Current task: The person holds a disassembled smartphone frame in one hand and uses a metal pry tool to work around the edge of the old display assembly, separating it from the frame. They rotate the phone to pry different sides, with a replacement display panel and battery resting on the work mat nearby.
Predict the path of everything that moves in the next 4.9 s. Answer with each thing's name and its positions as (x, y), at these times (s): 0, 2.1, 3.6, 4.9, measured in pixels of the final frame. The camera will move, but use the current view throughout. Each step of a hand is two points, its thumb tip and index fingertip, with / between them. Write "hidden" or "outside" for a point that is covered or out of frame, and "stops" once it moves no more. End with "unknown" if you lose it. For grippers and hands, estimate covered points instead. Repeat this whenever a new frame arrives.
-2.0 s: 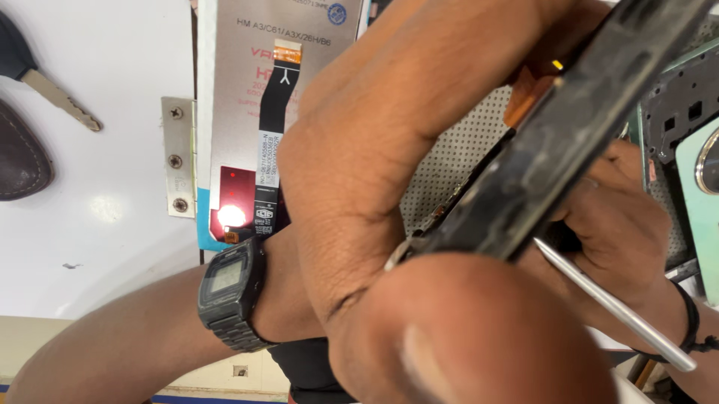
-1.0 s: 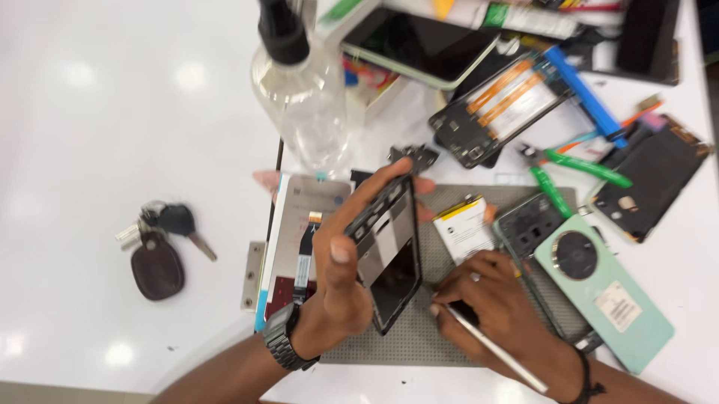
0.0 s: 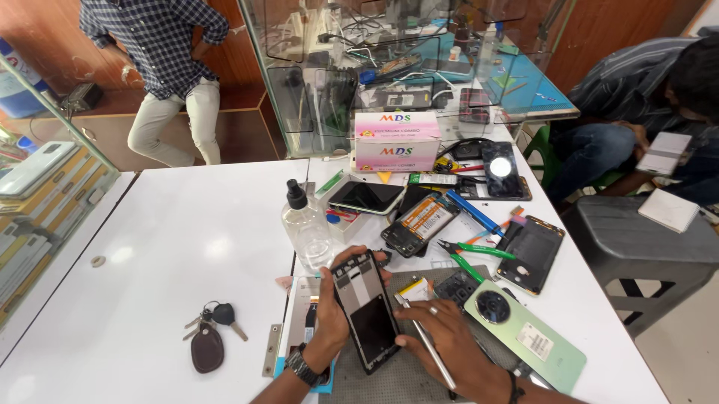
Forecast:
black smartphone frame: (367, 311) (377, 317) (361, 294) (358, 290)
silver metal pry knife: (430, 348) (444, 353) (458, 353) (450, 355)
left hand: (319, 252)/(368, 233) outside (311, 254)/(369, 245) (314, 261)/(365, 246)
right hand: (399, 341)/(401, 314) (395, 331)/(401, 324) (418, 330)/(415, 326) (415, 347)/(419, 338)

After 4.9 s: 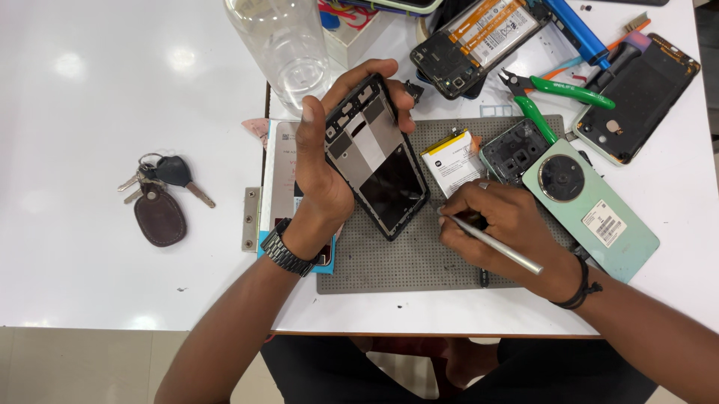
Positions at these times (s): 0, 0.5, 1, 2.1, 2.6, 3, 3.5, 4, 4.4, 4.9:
left hand: (300, 106)/(392, 78) (306, 112)/(396, 82) (310, 114)/(394, 82) (315, 115)/(396, 81) (314, 112)/(395, 78) (309, 101)/(393, 75) (313, 106)/(395, 78) (318, 108)/(395, 77) (323, 99)/(394, 75) (323, 104)/(392, 76)

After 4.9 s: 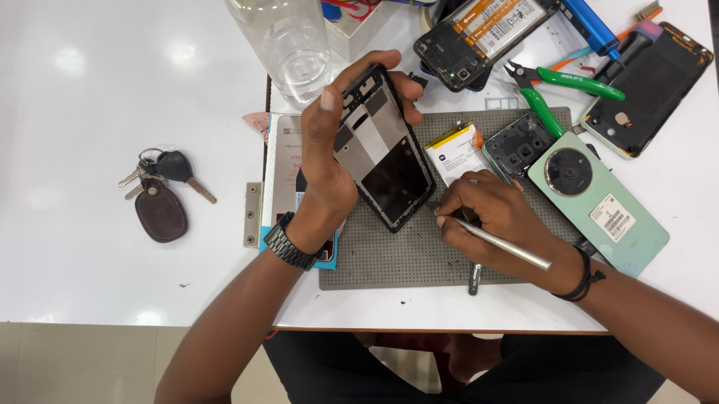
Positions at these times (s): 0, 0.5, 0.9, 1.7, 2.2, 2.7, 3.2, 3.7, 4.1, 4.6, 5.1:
black smartphone frame: (382, 148) (382, 151) (383, 176) (417, 200) stops
silver metal pry knife: (497, 241) (501, 230) (489, 277) (476, 291) (482, 286) (476, 283) (478, 280) (472, 283) (472, 279) (470, 278) (468, 284)
left hand: (325, 96)/(395, 67) (337, 84)/(405, 65) (367, 68)/(437, 95) (461, 182)/(442, 114) (465, 196)/(450, 124) (469, 200)/(451, 126) (467, 199)/(453, 125) (463, 200)/(453, 127) (462, 198)/(453, 127) (466, 202)/(456, 129) (454, 205)/(456, 130)
right hand: (447, 228)/(451, 218) (449, 227)/(451, 219) (433, 279)/(434, 267) (428, 291)/(430, 277) (433, 291)/(431, 279) (428, 295)/(425, 279) (428, 291)/(427, 280) (425, 291)/(426, 281) stops

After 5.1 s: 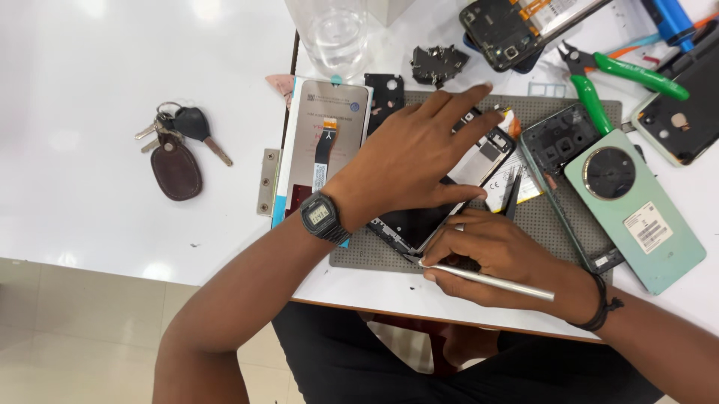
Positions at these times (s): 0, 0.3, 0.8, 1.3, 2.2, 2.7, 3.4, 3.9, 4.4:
black smartphone frame: (445, 182) (445, 183) (449, 182) (455, 185) (463, 187) (466, 190) (451, 199) (463, 210) (543, 123)
silver metal pry knife: (483, 278) (482, 280) (478, 293) (537, 303) (491, 296) (501, 269) (504, 227) (474, 223) (614, 155)
left hand: (479, 195)/(493, 114) (482, 199)/(495, 125) (485, 212)/(471, 104) (476, 222)/(480, 112) (495, 198)/(490, 112) (495, 198)/(490, 114) (440, 95)/(447, 90) (452, 98)/(434, 90) (436, 107)/(419, 100)
right hand: (433, 278)/(437, 268) (432, 279)/(437, 267) (429, 281)/(433, 270) (471, 268)/(477, 267) (441, 283)/(450, 272) (448, 276)/(444, 264) (456, 233)/(465, 204) (432, 256)/(437, 196) (512, 191)/(600, 103)

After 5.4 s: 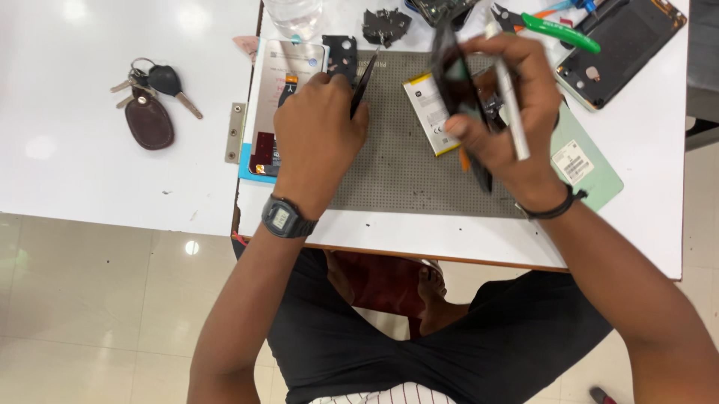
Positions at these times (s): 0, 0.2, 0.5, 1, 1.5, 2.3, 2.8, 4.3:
black smartphone frame: (463, 101) (445, 115) (444, 129) (381, 167) (380, 162) (380, 161) (366, 165) (364, 178)
silver metal pry knife: (510, 103) (483, 104) (475, 109) (465, 139) (461, 165) (467, 168) (465, 164) (458, 157)
black tweezers: (363, 85) (333, 105) stops
left hand: (370, 103)/(345, 96) (400, 97)/(393, 74) (432, 92)/(435, 94) (409, 136)/(413, 117) (403, 135)/(409, 95) (405, 130)/(410, 99) (404, 130)/(421, 120) (407, 142)/(418, 134)
right hand: (455, 131)/(486, 54) (418, 142)/(465, 71) (413, 125)/(471, 72) (434, 118)/(441, 103) (427, 144)/(443, 132) (431, 142)/(448, 133) (425, 141)/(445, 132) (419, 136)/(439, 117)

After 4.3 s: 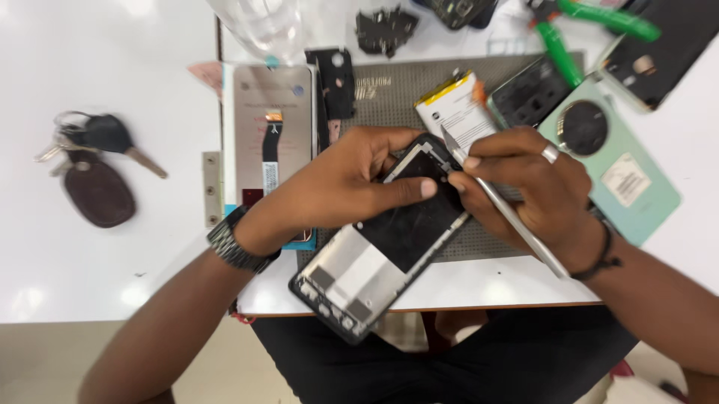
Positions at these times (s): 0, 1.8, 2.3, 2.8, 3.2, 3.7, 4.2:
black smartphone frame: (384, 238) (429, 268) (415, 283) (396, 279) (397, 284) (396, 287) (398, 290)
silver metal pry knife: (506, 211) (492, 282) (487, 305) (531, 275) (533, 268) (520, 280) (506, 278)
right hand: (448, 180)/(476, 161) (471, 273)/(475, 270) (463, 273)/(464, 270) (499, 243)/(505, 225) (480, 233)/(488, 222) (471, 234)/(487, 230) (458, 239)/(474, 227)

